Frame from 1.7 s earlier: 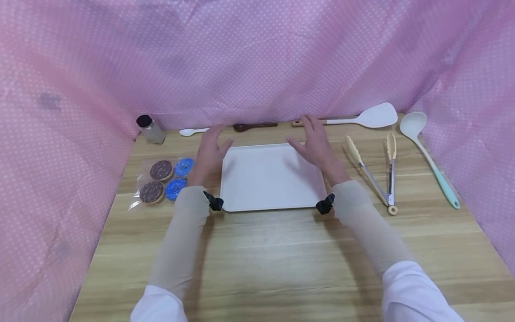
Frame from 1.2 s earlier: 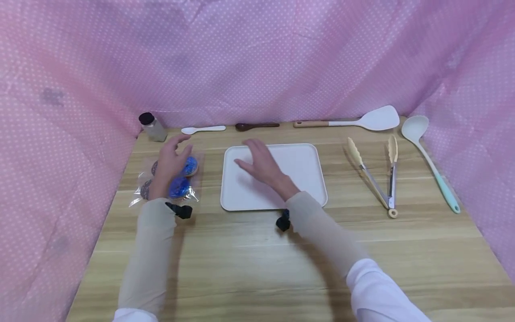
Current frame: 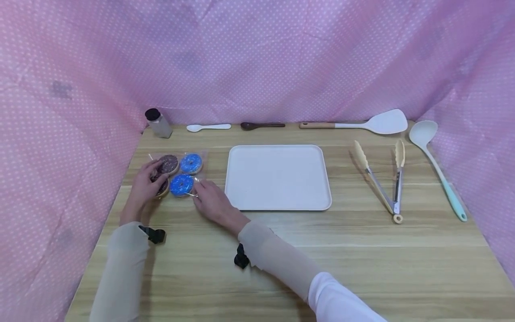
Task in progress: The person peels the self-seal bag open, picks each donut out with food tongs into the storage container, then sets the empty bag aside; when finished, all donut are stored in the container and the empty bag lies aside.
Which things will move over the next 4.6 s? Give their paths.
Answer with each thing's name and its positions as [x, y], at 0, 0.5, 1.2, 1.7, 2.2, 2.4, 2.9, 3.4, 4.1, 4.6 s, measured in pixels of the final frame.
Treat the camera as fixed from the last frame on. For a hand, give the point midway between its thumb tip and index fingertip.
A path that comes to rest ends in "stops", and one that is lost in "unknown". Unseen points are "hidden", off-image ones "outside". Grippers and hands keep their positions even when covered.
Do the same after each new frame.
right hand: [190, 196] [196, 194] [191, 186] [201, 186] [194, 180] [195, 177] [207, 176] [200, 167] [214, 168] [207, 164]

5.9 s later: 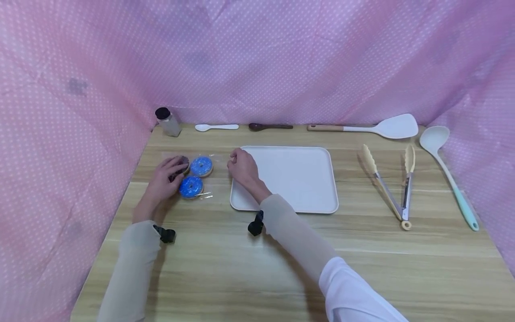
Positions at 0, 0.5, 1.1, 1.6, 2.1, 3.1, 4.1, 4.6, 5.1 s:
left hand: [180, 170] [187, 172] [183, 171] [170, 171] [169, 170] [166, 168] [163, 164] stops
right hand: [228, 159] [230, 161] [222, 173] [217, 181] [212, 181] [210, 185] [210, 185] [210, 186] [220, 172]

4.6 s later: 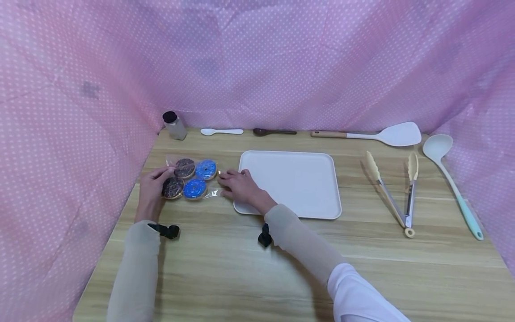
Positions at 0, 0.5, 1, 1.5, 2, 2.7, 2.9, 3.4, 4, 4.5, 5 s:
food tongs with yellow tips: [398, 194] [398, 194] [398, 194] [398, 194] [398, 194] [401, 187] [399, 186] [386, 175] [321, 164] [268, 178] [246, 179]
right hand: [215, 188] [226, 175] [276, 156] [333, 154] [385, 165] [399, 198] [400, 194] [389, 183] [325, 170] [272, 183] [253, 183]

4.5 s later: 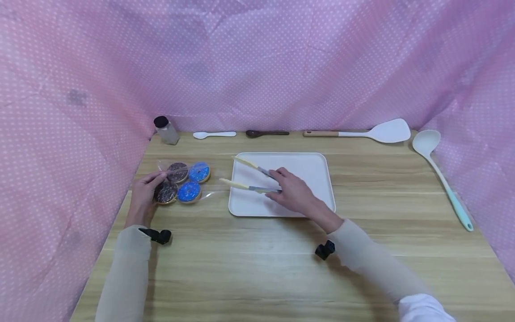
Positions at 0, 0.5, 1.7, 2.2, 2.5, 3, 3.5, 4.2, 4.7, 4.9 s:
food tongs with yellow tips: [259, 180] [238, 182] [231, 179] [237, 180] [247, 183] [283, 174] [293, 178] [261, 188] [243, 189] [241, 189]
light blue frosted donut: [200, 173] [200, 173] [200, 172] [206, 170] [215, 171] [252, 158] [264, 162] stops
right hand: [265, 184] [246, 186] [238, 184] [247, 187] [257, 188] [292, 181] [302, 184] [271, 192] [253, 193] [251, 193]

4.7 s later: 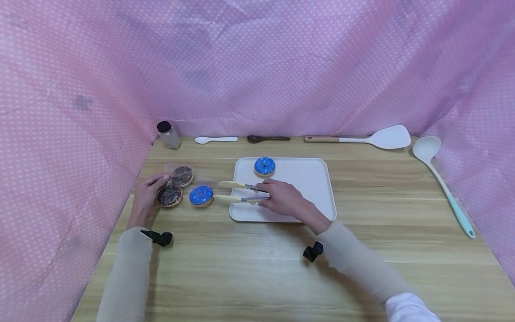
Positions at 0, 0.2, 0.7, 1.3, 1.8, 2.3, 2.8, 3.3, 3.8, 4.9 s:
food tongs with yellow tips: [245, 193] [242, 193] [235, 194] [235, 192] [249, 191] [288, 181] [321, 181] [326, 181] [302, 182] [237, 189]
dark blue frosted donut: [201, 196] [201, 196] [198, 197] [202, 194] [214, 190] [251, 172] [289, 168] [295, 167] stops
right hand: [254, 198] [252, 197] [244, 195] [244, 193] [261, 192] [301, 185] [334, 186] [340, 185] [313, 185] [246, 192]

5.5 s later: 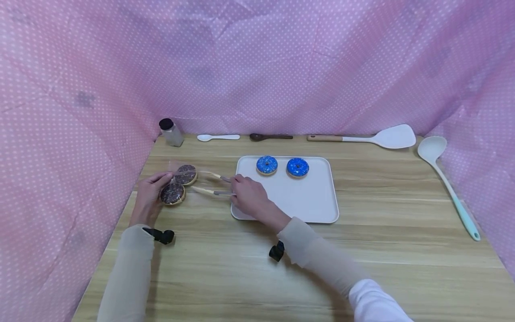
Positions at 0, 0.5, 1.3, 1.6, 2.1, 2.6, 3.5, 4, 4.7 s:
food tongs with yellow tips: [218, 185] [212, 184] [213, 182] [217, 183] [224, 188] [228, 191] [228, 192] [239, 197] [287, 200]
chocolate sprinkled donut: [186, 174] [185, 173] [186, 172] [190, 172] [196, 174] [199, 178] [198, 177] [206, 181] [252, 181]
chocolate sprinkled donut: [173, 193] [173, 193] [173, 193] [173, 193] [180, 191] [180, 193] [182, 196] [186, 194] [187, 194]
right hand: [229, 190] [221, 189] [221, 188] [226, 191] [232, 196] [235, 202] [235, 201] [248, 205] [298, 209]

